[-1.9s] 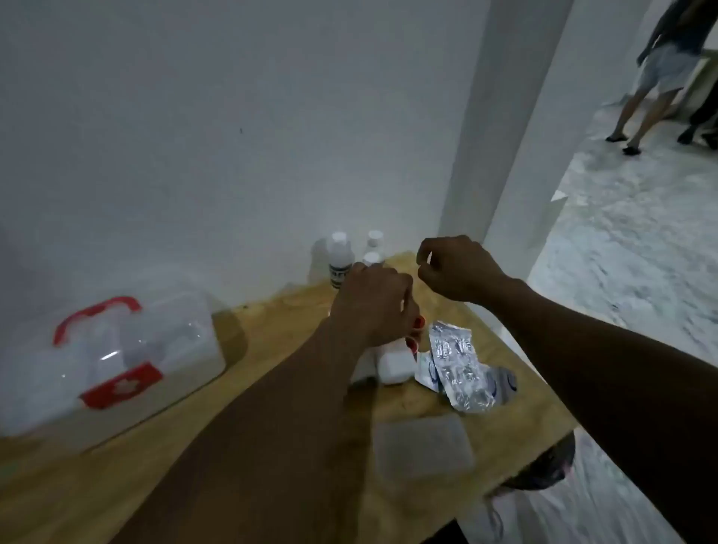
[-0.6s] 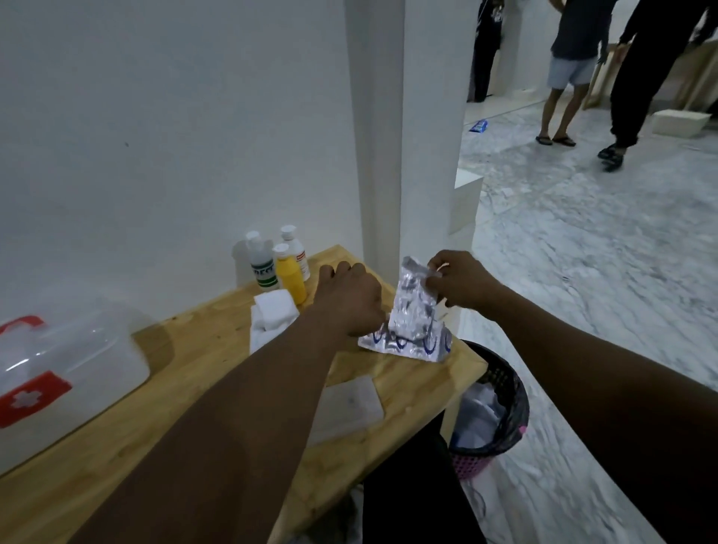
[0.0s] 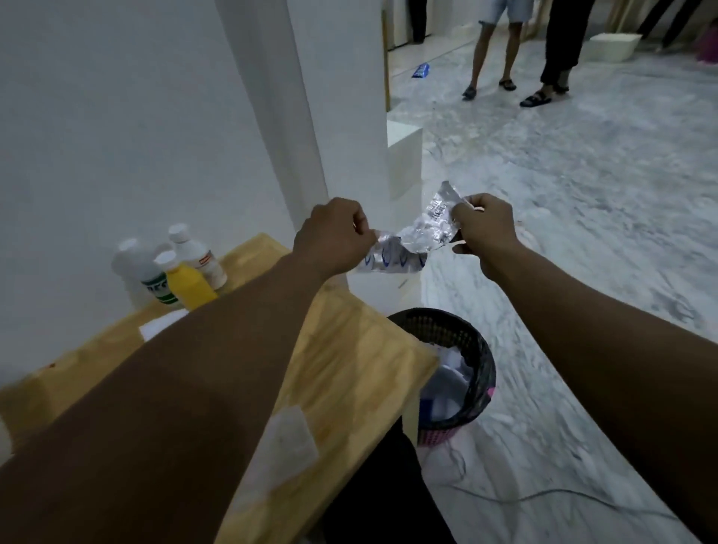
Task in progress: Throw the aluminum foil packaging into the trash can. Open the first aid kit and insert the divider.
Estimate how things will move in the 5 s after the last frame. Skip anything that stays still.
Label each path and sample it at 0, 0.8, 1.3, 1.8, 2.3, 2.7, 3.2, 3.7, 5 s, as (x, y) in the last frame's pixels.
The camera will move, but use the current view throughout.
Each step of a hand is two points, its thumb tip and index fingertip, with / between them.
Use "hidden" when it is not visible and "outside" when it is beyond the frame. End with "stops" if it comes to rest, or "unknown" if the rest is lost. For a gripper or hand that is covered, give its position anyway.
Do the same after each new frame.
silver foil blister pack: (432, 222) (437, 362) (438, 385) hidden hidden hidden hidden hidden hidden
foil packaging with blue print: (393, 256) (405, 340) (418, 359) hidden hidden hidden hidden hidden hidden
left hand: (372, 233)/(366, 237) (407, 325)/(402, 312) (426, 331)/(409, 322) (409, 270)/(399, 251) (67, 283)/(55, 249) outside outside outside outside
right hand: (450, 202)/(455, 210) (450, 356)/(455, 358) (450, 347)/(450, 349) (424, 268)/(425, 269) (103, 252)/(107, 254) outside outside outside outside

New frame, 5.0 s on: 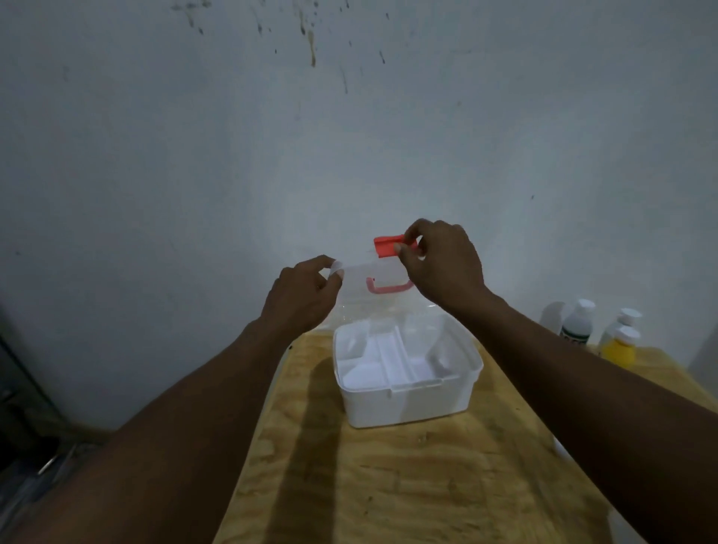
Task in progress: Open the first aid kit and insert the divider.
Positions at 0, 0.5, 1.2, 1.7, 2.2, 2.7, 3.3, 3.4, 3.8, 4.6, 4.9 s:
white first aid kit with clear lid: (406, 368) (412, 371) (406, 410) (406, 410) (412, 410) (407, 403) (407, 408) stops
translucent plastic divider: (623, 527) (623, 527) (623, 527) (623, 527) (623, 527) (623, 527) (623, 527) (623, 527) (623, 527) (597, 477) (481, 321)
left hand: (340, 265)/(338, 264) (339, 257)/(335, 273) (345, 309)/(344, 334) (347, 339)/(330, 352) (349, 360)/(330, 380) (347, 341)/(331, 374) (357, 350)/(341, 350) (360, 355)/(342, 346) (384, 357)/(350, 337) (372, 354)/(355, 346) (338, 358)/(346, 355)
right hand: (396, 244)/(406, 236) (447, 271)/(457, 256) (466, 294)/(465, 307) (459, 331)/(460, 331) (448, 337)/(460, 341) (455, 333)/(461, 344) (505, 342)/(514, 350) (519, 362)/(525, 365) (570, 436)/(574, 424) (554, 460)/(570, 443) (478, 298)/(492, 298)

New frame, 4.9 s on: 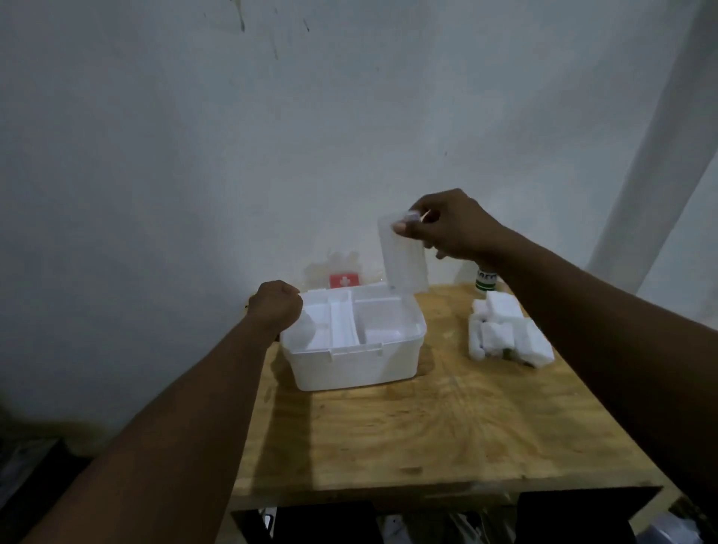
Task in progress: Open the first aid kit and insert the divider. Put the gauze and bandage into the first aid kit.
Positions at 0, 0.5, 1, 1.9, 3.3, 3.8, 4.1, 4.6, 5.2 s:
translucent plastic divider: (404, 254) (376, 329) hidden hidden hidden hidden hidden hidden hidden
white gauze pad: (504, 306) (504, 306) (504, 306) (504, 306) (498, 307) (526, 296) (532, 299) (544, 300) (541, 280)
white gauze pad: (533, 342) (533, 342) (533, 342) (533, 342) (533, 342) (533, 342) (533, 342) (533, 342) (516, 303)
white gauze pad: (480, 308) (480, 308) (480, 308) (480, 308) hidden (495, 309) (493, 305) hidden hidden
left hand: (287, 298)/(295, 298) (286, 297)/(288, 311) (285, 297)/(290, 314) (290, 295)/(290, 307) (473, 315)/(477, 303) (495, 317)/(477, 306) (489, 307)/(480, 295) (519, 310)/(502, 285) (515, 310)/(511, 297)
right hand: (393, 225)/(407, 228) (360, 312)/(375, 297) (368, 326)/(374, 327) (364, 310)/(357, 321) (498, 307)/(511, 305) (525, 298)/(528, 292) (527, 302)/(534, 300) (542, 303)/(543, 301) (544, 286)/(544, 277)

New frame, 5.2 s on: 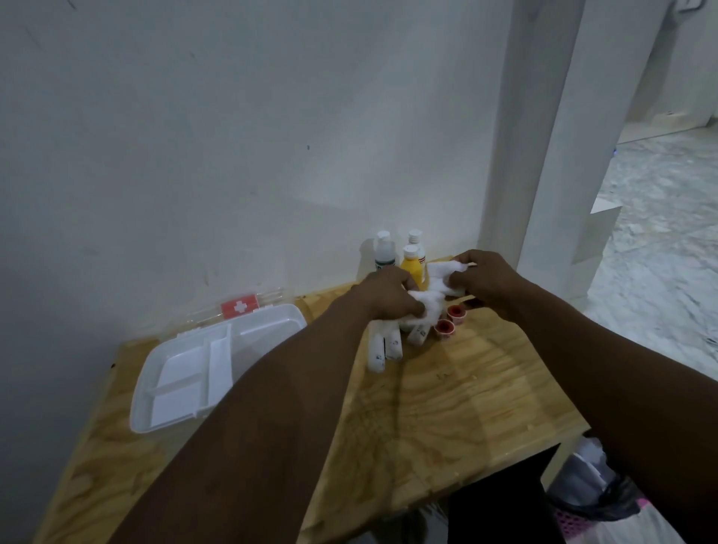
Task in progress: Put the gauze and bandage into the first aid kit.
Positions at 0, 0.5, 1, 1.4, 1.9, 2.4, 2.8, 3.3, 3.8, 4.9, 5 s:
white gauze pad: (447, 276) (405, 251) (245, 299) (193, 383) (194, 390) stops
white gauze pad: (424, 306) (366, 255) (213, 291) (192, 335) (198, 351) (197, 350) (199, 356) (199, 356) (199, 356) (199, 356) hidden
white gauze pad: hidden (387, 306) (387, 306) (387, 306) (387, 306) (387, 306) (387, 306) (387, 306) (394, 307) (174, 312) (175, 319)
white gauze pad: (411, 337) (411, 337) (411, 337) (411, 337) (411, 337) (411, 337) (411, 337) (411, 337) (411, 326) (203, 336) (179, 357)
left hand: (425, 313)/(419, 300) (362, 260)/(356, 256) (214, 286)/(207, 278) (191, 321)/(186, 323) (195, 347)/(186, 347) (198, 349)/(186, 343) (207, 329)/(192, 325) (349, 299)/(345, 278) (388, 309)/(381, 300) (171, 304)/(163, 307) (172, 310)/(165, 314)
right hand: (449, 282)/(450, 272) (411, 248)/(411, 246) (259, 302)/(260, 295) (208, 373)/(209, 367) (199, 380)/(216, 370) (203, 381)/(199, 383) (225, 334)/(220, 341) (402, 319)/(415, 309) (410, 336)/(423, 321) (223, 331)/(228, 320) (198, 349)/(205, 338)

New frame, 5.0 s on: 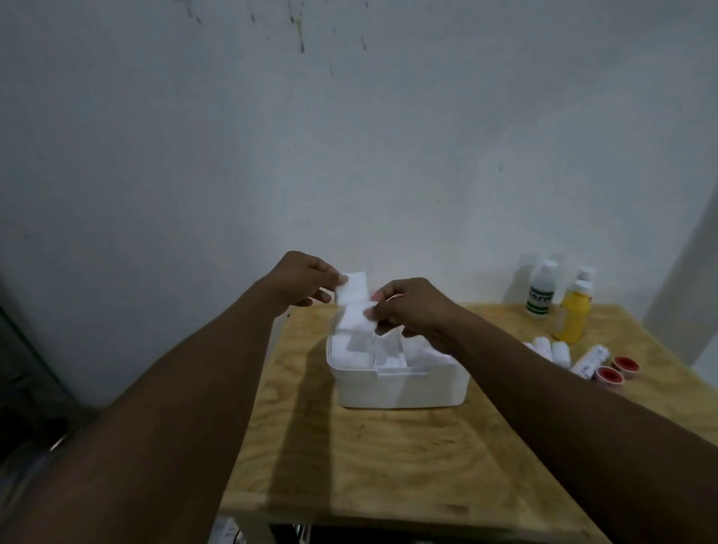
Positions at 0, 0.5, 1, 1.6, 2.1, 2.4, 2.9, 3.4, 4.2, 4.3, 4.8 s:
white gauze pad: (352, 287) (356, 312) stops
white gauze pad: (358, 317) (351, 341) stops
white bandage roll: (527, 361) (527, 361) (527, 361) (527, 361) (527, 361) (527, 361) (527, 361) (532, 382) (533, 359) (535, 356) (468, 295)
white bandage roll: (543, 348) (543, 348) (543, 348) (543, 348) (543, 348) (543, 348) (543, 348) (556, 364) (558, 359) (560, 356) (529, 297)
left hand: (347, 280)/(337, 282) (353, 306)/(346, 308) (350, 294)/(340, 285) (338, 322)/(351, 316) (342, 321)/(352, 316) (356, 294)/(372, 294) (495, 323)/(498, 323) (532, 383)/(535, 373) (517, 372)/(515, 356) (523, 364)/(516, 345) (460, 271)/(455, 269)
right hand: (368, 316)/(373, 308) (359, 341)/(362, 330) (370, 318)/(364, 315) (363, 348)/(351, 347) (361, 345)/(347, 346) (409, 307)/(393, 310) (552, 343)/(546, 343) (564, 376)/(546, 370) (555, 379)/(562, 374) (558, 376)/(566, 370) (526, 285)/(524, 281)

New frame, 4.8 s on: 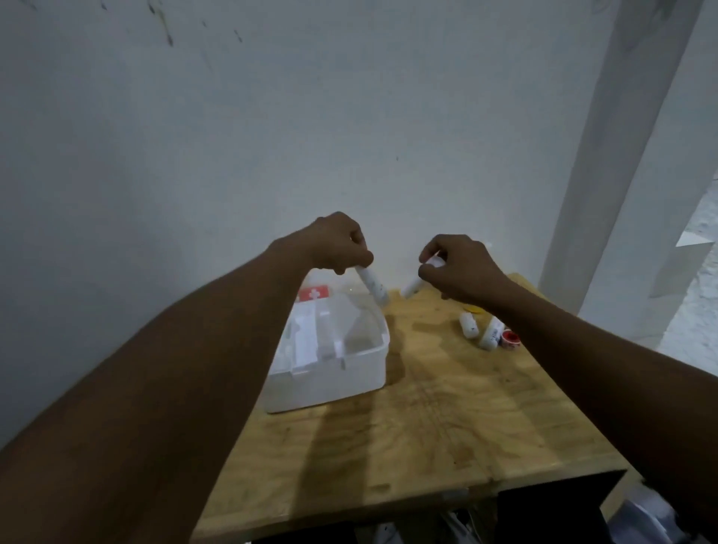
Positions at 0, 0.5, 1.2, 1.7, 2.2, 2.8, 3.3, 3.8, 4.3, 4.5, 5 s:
white bandage roll: (372, 283) (328, 329) (324, 354) (323, 354) (323, 354) (323, 354) (323, 354) (323, 354) (323, 354) (323, 354) hidden
white bandage roll: (422, 277) (359, 323) (348, 349) (343, 348) (346, 347) (349, 343) (349, 343) (349, 343) (349, 343) (349, 343) hidden
white bandage roll in printed wrapper: (491, 333) (491, 333) (491, 333) (491, 333) (491, 333) (491, 333) (491, 333) (497, 325) (501, 324) (495, 332) (469, 331)
left hand: (364, 261)/(361, 259) (330, 314)/(318, 304) (321, 345)/(329, 343) (317, 344)/(327, 342) (323, 334)/(326, 335) (393, 293)/(395, 294) (473, 331)/(473, 314) (474, 335)/(472, 320) (476, 343)/(471, 318) (477, 343)/(470, 320) (435, 323)/(433, 305)
right hand: (423, 267)/(422, 263) (354, 319)/(347, 300) (358, 342)/(347, 337) (348, 337)/(341, 332) (352, 329)/(346, 327) (434, 287)/(433, 291) (512, 328)/(506, 326) (501, 334)/(497, 327) (509, 336)/(516, 331) (501, 331)/(497, 326) (458, 325)/(469, 323)

